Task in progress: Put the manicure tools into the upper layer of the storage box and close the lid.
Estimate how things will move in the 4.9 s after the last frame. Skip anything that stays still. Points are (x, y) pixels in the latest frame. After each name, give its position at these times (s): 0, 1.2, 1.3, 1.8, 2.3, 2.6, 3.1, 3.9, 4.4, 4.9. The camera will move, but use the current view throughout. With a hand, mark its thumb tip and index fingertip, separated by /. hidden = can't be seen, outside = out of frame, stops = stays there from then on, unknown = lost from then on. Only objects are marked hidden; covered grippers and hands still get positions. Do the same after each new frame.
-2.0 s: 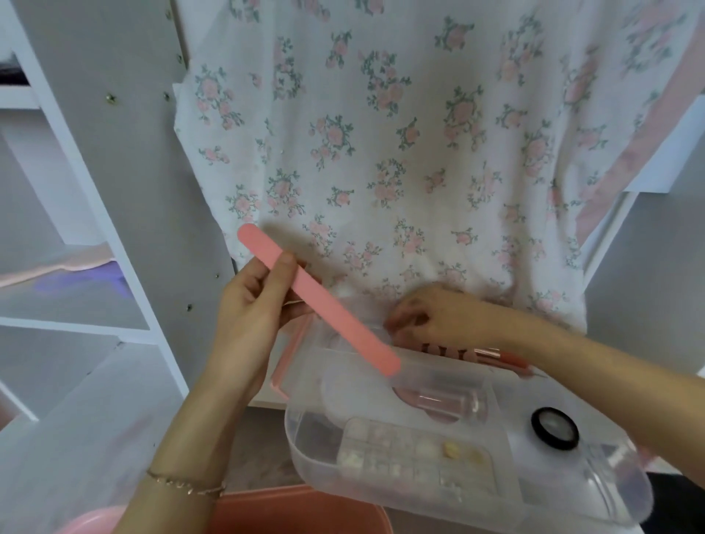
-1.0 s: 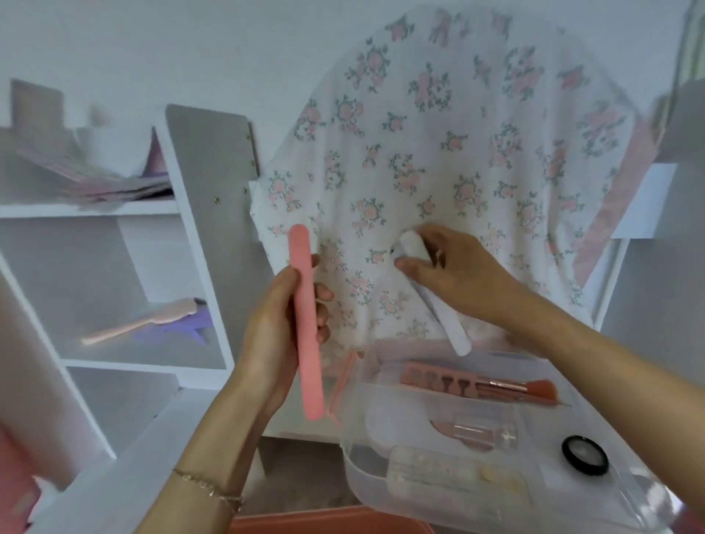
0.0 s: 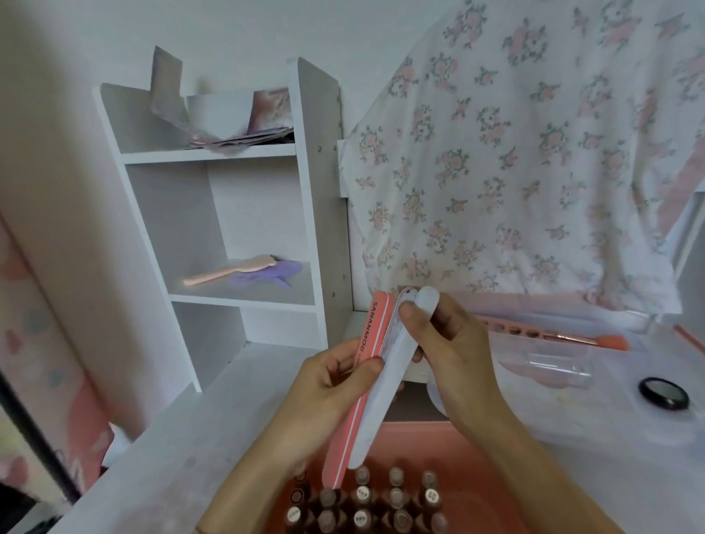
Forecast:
pink nail buffer: (357, 388) (348, 411) (346, 406) (360, 364) (342, 396) (344, 394) (360, 397) hidden hidden (308, 383)
peach and white nail buffer: (393, 377) (382, 411) (371, 404) (367, 403) (376, 406) (400, 427) (363, 421) (352, 409) (326, 390) (320, 374)
gray nail file: (392, 336) (364, 406) (366, 396) (378, 348) (357, 390) (363, 379) (381, 340) (382, 369) (383, 390) (445, 434)
left hand: (382, 358)/(401, 340) (376, 364)/(399, 359) (373, 360)/(400, 354) (360, 350)/(392, 340) (362, 347)/(376, 354) (368, 353)/(373, 352) (375, 359)/(397, 359) (377, 358)/(403, 343) (340, 333)/(353, 332) (330, 333)/(339, 326)
right hand: (393, 306)/(393, 313) (405, 324)/(394, 296) (401, 323)/(392, 299) (397, 323)/(397, 314) (407, 311)/(393, 304) (407, 317)/(390, 314) (394, 328)/(395, 325) (381, 334)/(376, 317) (411, 324)/(416, 313) (408, 315)/(395, 314)

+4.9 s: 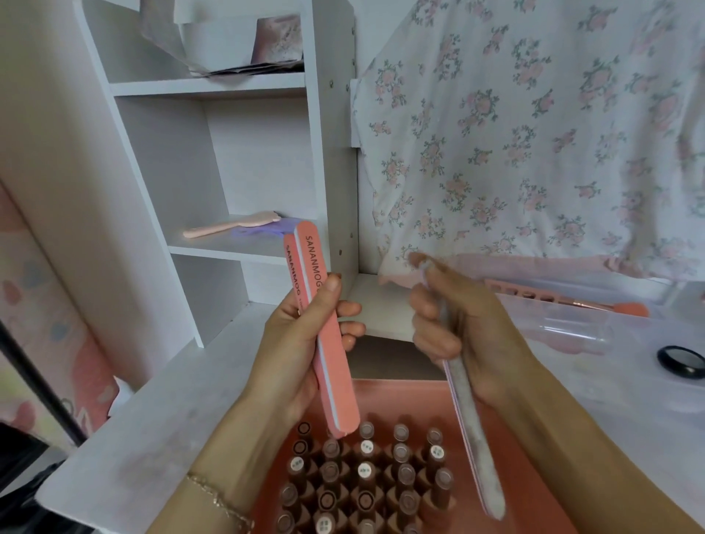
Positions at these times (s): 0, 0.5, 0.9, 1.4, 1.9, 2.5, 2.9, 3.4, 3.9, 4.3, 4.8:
pink nail buffer: (314, 336) (292, 322) (302, 324) (298, 310) (331, 344) (340, 349) (360, 363) (363, 351) (361, 317) (344, 300) (387, 239)
peach and white nail buffer: (327, 327) (304, 308) (313, 308) (305, 304) (326, 333) (345, 338) (366, 355) (372, 347) (375, 316) (360, 300) (397, 239)
gray nail file: (460, 391) (431, 438) (440, 425) (435, 419) (439, 334) (418, 342) (394, 359) (386, 346) (390, 309) (372, 297) (405, 239)
left hand: (339, 283)/(348, 279) (298, 268)/(308, 267) (297, 263)/(312, 279) (284, 264)/(303, 279) (339, 275)/(353, 290) (352, 292)/(370, 303) (384, 316)/(408, 309) (382, 305)/(409, 288) (388, 300)/(407, 285) (369, 300)/(388, 271) (409, 241)/(413, 218)
right hand: (426, 266)/(411, 266) (330, 355)/(355, 380) (339, 349)/(360, 363) (343, 336)/(347, 346) (489, 232)/(448, 240) (443, 260)/(423, 244) (428, 268)/(428, 268) (427, 259)/(432, 263) (384, 217)/(386, 171) (342, 206)/(336, 163) (392, 177)/(375, 160)

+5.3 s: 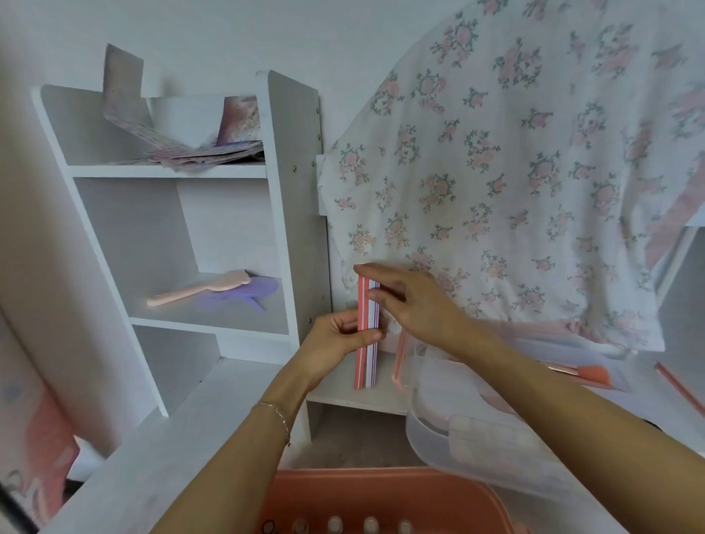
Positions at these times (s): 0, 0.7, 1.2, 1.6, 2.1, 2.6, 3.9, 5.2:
pink nail buffer: (361, 331) (385, 265) (544, 303) (590, 327) (574, 325) (574, 340) (557, 345) (523, 341)
peach and white nail buffer: (369, 331) (389, 256) (550, 294) (591, 320) (575, 321) (572, 335) (558, 340) (525, 337)
gray nail file: (376, 331) (391, 246) (538, 284) (583, 313) (568, 316) (560, 330) (552, 337) (519, 333)
pink toe separators: (497, 372) (497, 372) (497, 372) (521, 364) (512, 368) (524, 374) (498, 373) (490, 367)
pink fluffy dust brush: (567, 371) (567, 371) (567, 371) (564, 367) (561, 376) (561, 372) (542, 372) (542, 372)
thin pink nail art brushes: hidden hidden hidden (559, 379) (553, 386) (544, 381) (529, 380) (529, 380)
left hand: (380, 330)/(385, 312) (362, 252)/(378, 238) (463, 283)/(465, 275) (526, 362)/(509, 366) (532, 369)/(520, 371) (528, 380)/(523, 382) (466, 333)/(466, 327) (461, 328)/(459, 323)
right hand: (368, 286)/(350, 261) (385, 310)/(378, 293) (485, 327)/(504, 339) (571, 337)/(593, 335) (562, 337)/(563, 334) (562, 349)/(563, 342) (555, 352)/(563, 350) (496, 367)/(485, 363)

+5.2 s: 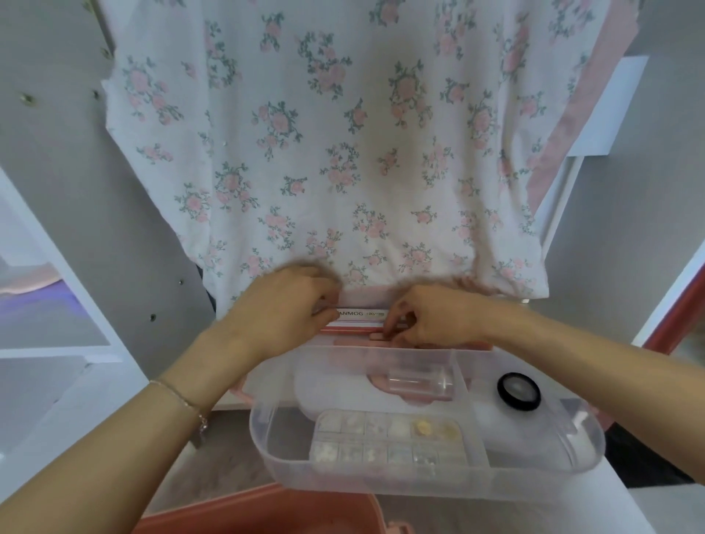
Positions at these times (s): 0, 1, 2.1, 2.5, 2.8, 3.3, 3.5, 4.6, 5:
pink toe separators: (380, 338) (355, 355) (403, 454) stops
pink fluffy dust brush: (431, 337) (431, 337) (431, 337) (431, 337) (431, 337) hidden hidden (375, 318) (340, 220)
thin pink nail art brushes: (424, 344) (424, 344) (424, 344) (424, 344) (424, 344) hidden hidden (361, 320) (308, 233)
left hand: (342, 301)/(343, 294) (305, 309)/(313, 288) (292, 300)/(305, 288) (295, 301)/(306, 286) (299, 300)/(300, 292) (293, 300)/(302, 291) (292, 302)/(302, 299) (297, 298)/(300, 300) (277, 265)/(295, 255)
right hand: (385, 338)/(376, 334) (364, 358)/(369, 356) (342, 411)/(314, 403) (377, 348)/(350, 342) (447, 315)/(468, 340) (398, 333)/(393, 333) (389, 342)/(389, 349) (377, 328)/(388, 337) (349, 247)/(359, 267)

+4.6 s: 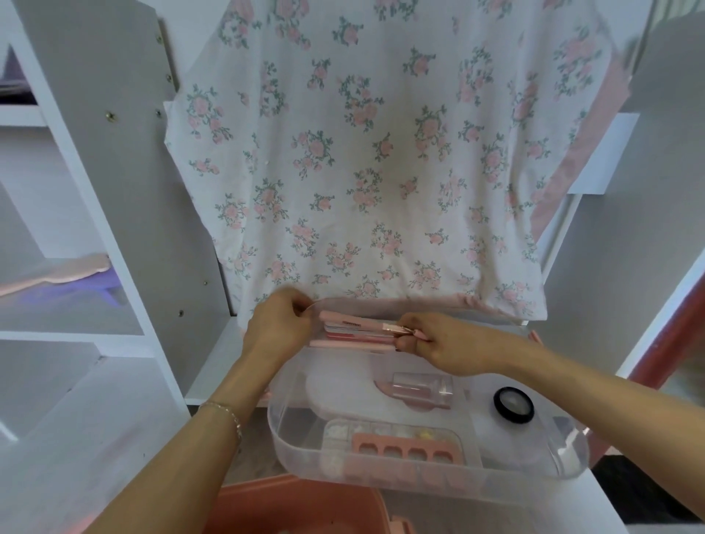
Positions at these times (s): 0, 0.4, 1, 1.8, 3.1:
pink fluffy dust brush: (388, 327) (369, 236) (23, 415) (99, 395) (49, 471)
thin pink nail art brushes: (372, 329) (334, 245) outside (33, 449) (22, 464)
left hand: (313, 304)/(316, 307) (305, 272)/(320, 264) outside/(72, 417) (32, 419)/(58, 417) (61, 414)/(64, 419)
right hand: (389, 337)/(398, 346) (372, 259)/(381, 278) (70, 448)/(48, 516) (140, 435)/(164, 426) (178, 425)/(148, 441)

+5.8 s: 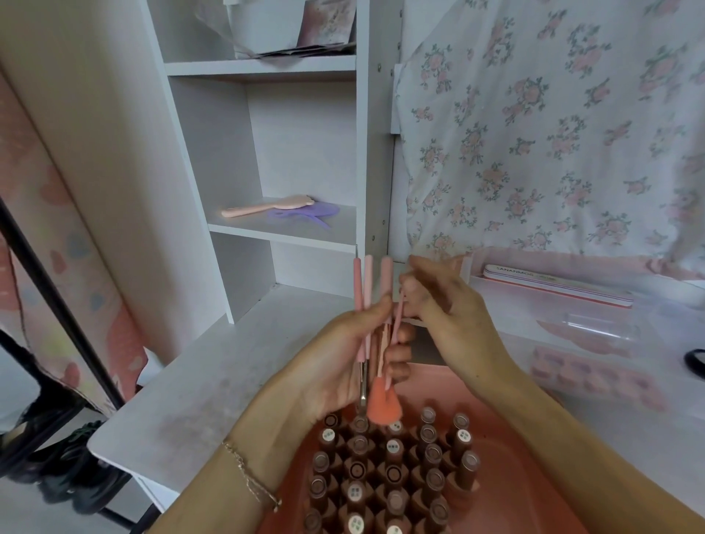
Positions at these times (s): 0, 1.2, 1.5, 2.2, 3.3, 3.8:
pink fluffy dust brush: (384, 341) (396, 374) (397, 376) (392, 374) (350, 260) (567, 250)
thin pink nail art brushes: (365, 330) (402, 330) (405, 330) (400, 339) (329, 267) (447, 254)
left hand: (398, 299)/(410, 327) (444, 341)/(462, 367) (435, 335)/(460, 367) (430, 342)/(459, 364) (329, 222)/(361, 233) (448, 214)/(488, 235)
right hand: (403, 275)/(398, 252) (439, 259)/(432, 269) (446, 253)/(442, 261) (426, 265)/(403, 275) (377, 291)/(384, 294) (610, 263)/(616, 265)

